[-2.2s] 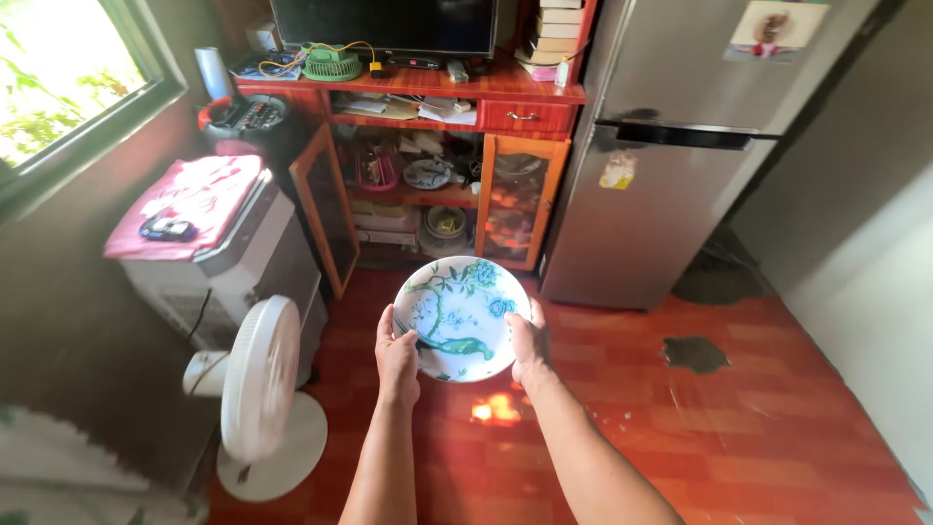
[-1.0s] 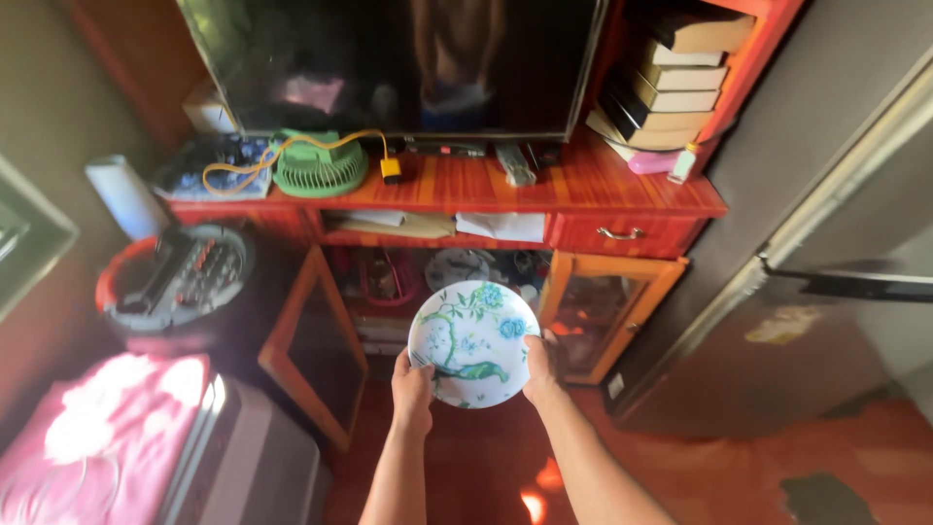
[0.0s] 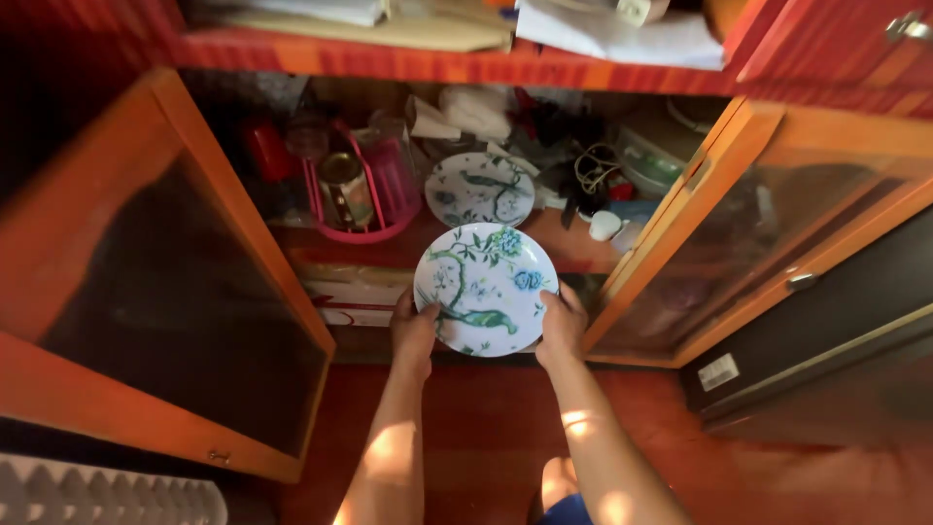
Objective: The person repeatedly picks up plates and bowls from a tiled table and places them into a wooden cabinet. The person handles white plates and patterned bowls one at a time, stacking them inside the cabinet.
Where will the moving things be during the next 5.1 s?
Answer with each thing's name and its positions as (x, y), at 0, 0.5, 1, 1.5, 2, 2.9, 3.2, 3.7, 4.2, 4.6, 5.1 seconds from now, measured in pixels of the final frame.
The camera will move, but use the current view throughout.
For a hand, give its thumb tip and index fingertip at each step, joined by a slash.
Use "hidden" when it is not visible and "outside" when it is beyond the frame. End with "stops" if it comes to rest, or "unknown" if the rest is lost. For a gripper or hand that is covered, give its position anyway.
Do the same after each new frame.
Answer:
white plate with green and blue floral pattern: (485, 289) (491, 228) (490, 202) (487, 186) (486, 219) (486, 219) (486, 219) hidden hidden hidden hidden
left hand: (435, 305)/(425, 284) (459, 246)/(433, 218) (482, 241)/(440, 211) (489, 241)/(458, 215) (479, 250)/(454, 240) (761, 273)/(729, 314) outside unknown
right hand: (542, 292)/(544, 276) (540, 235)/(543, 226) (529, 210)/(534, 206) (515, 220)/(520, 225) (529, 259)/(527, 259) outside unknown

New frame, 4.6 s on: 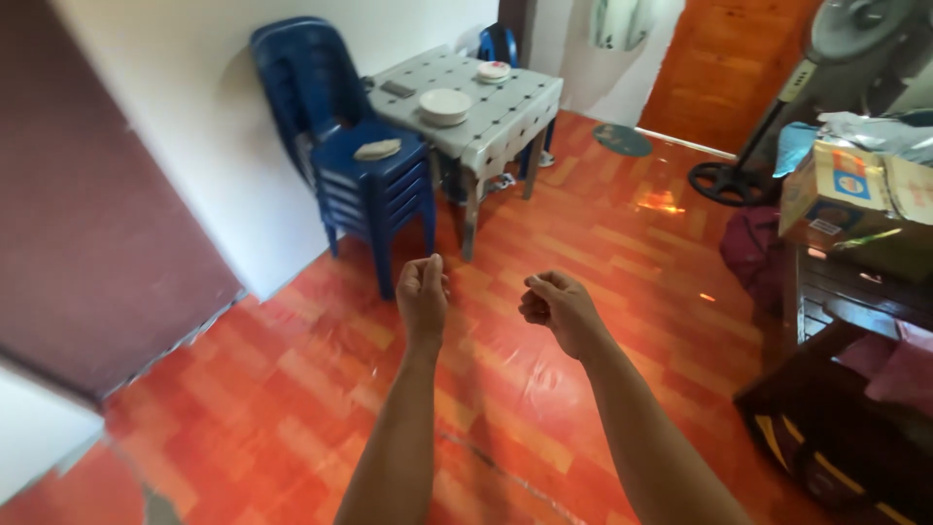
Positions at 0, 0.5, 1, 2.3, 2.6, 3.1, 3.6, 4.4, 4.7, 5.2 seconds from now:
plain white plate: (445, 101) (445, 101) (445, 101) (445, 101) (445, 101) (429, 92) (429, 95) (429, 98) (426, 92) (419, 73)
left hand: (435, 256)/(440, 267) (506, 144)/(509, 153) (510, 85)/(511, 94) (447, 31)/(445, 33) (428, 57)/(423, 62) (428, 89)/(414, 94) (426, 93)/(411, 96) (425, 97)/(419, 103) (421, 91)/(416, 96) (415, 74)/(407, 84)
right hand: (535, 278)/(530, 285) (567, 151)/(563, 156) (552, 80)/(550, 86) (467, 20)/(469, 24) (449, 38)/(450, 42) (443, 74)/(443, 80) (440, 77)/(439, 79) (437, 78)/(437, 83) (435, 70)/(436, 79) (427, 44)/(419, 55)

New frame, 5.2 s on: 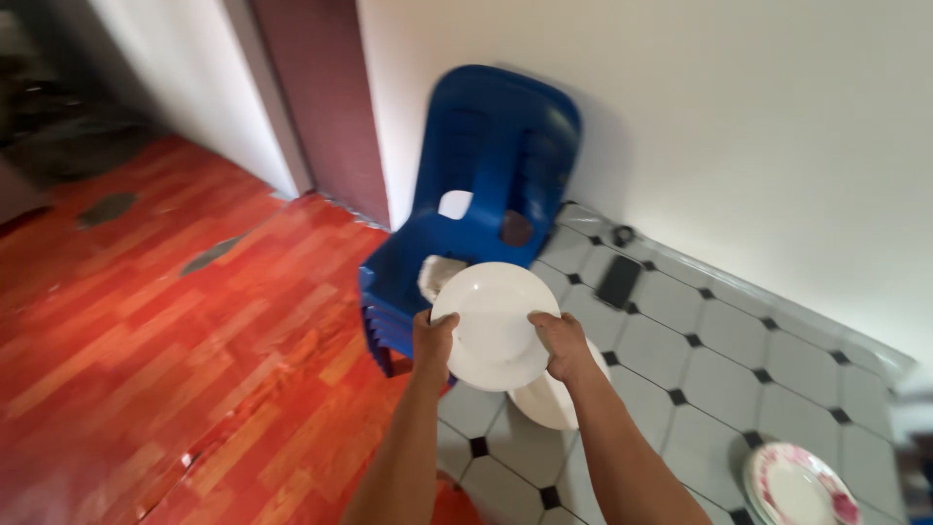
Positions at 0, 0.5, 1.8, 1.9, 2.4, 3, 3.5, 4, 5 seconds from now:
plain white plate: (496, 325) (300, 332) outside outside outside outside outside outside outside
left hand: (457, 315)/(445, 308) (246, 335)/(241, 327) outside outside outside outside outside outside outside
right hand: (531, 316)/(542, 313) (338, 310)/(351, 296) outside outside outside outside outside outside outside

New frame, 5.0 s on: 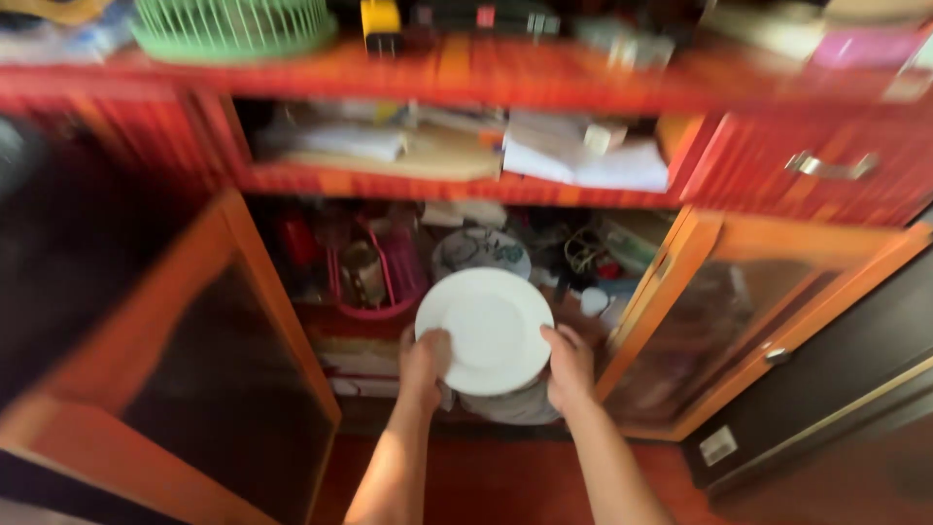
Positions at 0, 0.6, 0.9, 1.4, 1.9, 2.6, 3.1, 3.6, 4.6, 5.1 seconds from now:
plain white plate: (484, 330) (466, 285) (462, 249) (468, 235) (467, 236) (436, 311) (436, 311) (436, 311) hidden hidden
left hand: (437, 331)/(430, 320) (424, 292)/(419, 279) (430, 260)/(427, 256) (442, 263)/(430, 255) (454, 267)/(440, 254) (419, 315)/(413, 312) (485, 309)/(487, 310) outside unknown
right hand: (545, 328)/(541, 323) (514, 290)/(512, 279) (503, 257)/(505, 250) (499, 239)/(501, 236) (499, 242)/(502, 251) (492, 322)/(493, 326) (595, 345)/(593, 351) outside unknown

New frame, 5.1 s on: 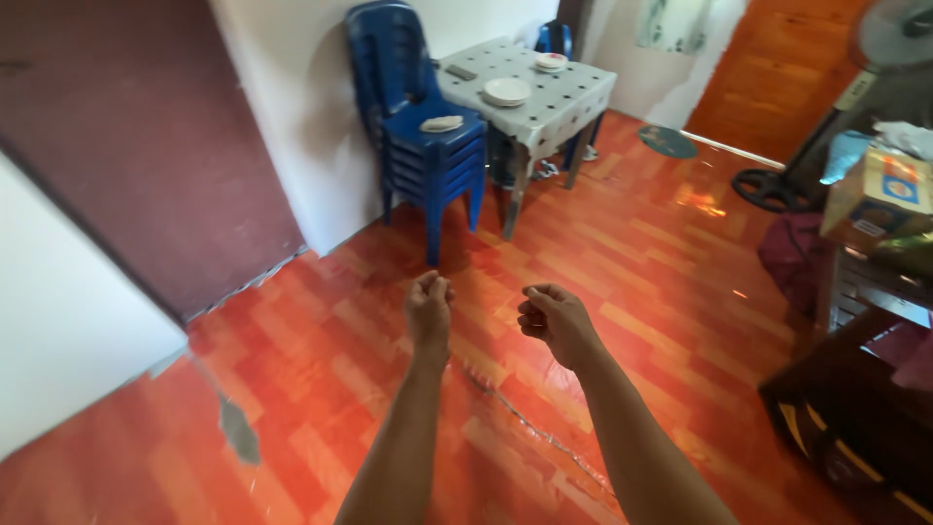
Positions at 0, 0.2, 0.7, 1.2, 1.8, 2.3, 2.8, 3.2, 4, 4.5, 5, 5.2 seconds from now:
left hand: (441, 280)/(438, 271) (494, 233)/(492, 229) (552, 149)/(549, 146) (538, 85)/(536, 86) (522, 57)/(518, 59) (501, 68)/(490, 71) (494, 78)/(482, 80) (492, 79)/(481, 84) (492, 80)/(480, 82) (494, 76)/(484, 84) (496, 79)/(485, 89) (497, 70)/(485, 80)
right hand: (534, 290)/(525, 292) (568, 244)/(561, 247) (601, 148)/(596, 153) (574, 84)/(571, 90) (554, 43)/(552, 48) (530, 43)/(530, 48) (518, 72)/(520, 77) (520, 69)/(520, 75) (520, 68)/(524, 72) (515, 69)/(522, 76) stops

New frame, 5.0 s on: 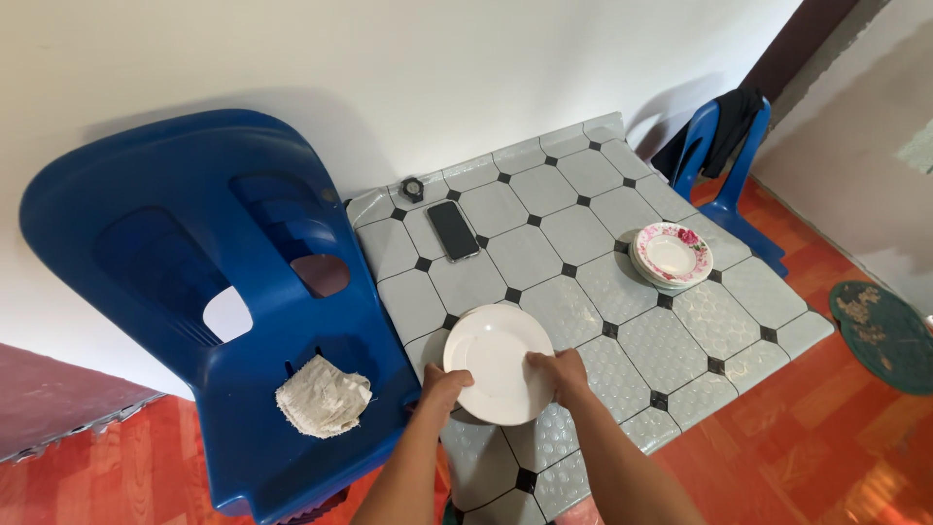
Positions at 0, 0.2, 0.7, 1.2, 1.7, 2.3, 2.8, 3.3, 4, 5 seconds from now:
plain white plate: (499, 363) (498, 358) (422, 332) (291, 501) outside hidden hidden hidden hidden hidden
left hand: (470, 376)/(448, 369) (469, 371)/(449, 359) (386, 372)/(363, 359) outside outside unknown
right hand: (529, 356)/(539, 365) (529, 347)/(544, 357) (459, 315)/(459, 299) (313, 494)/(302, 456) outside unknown

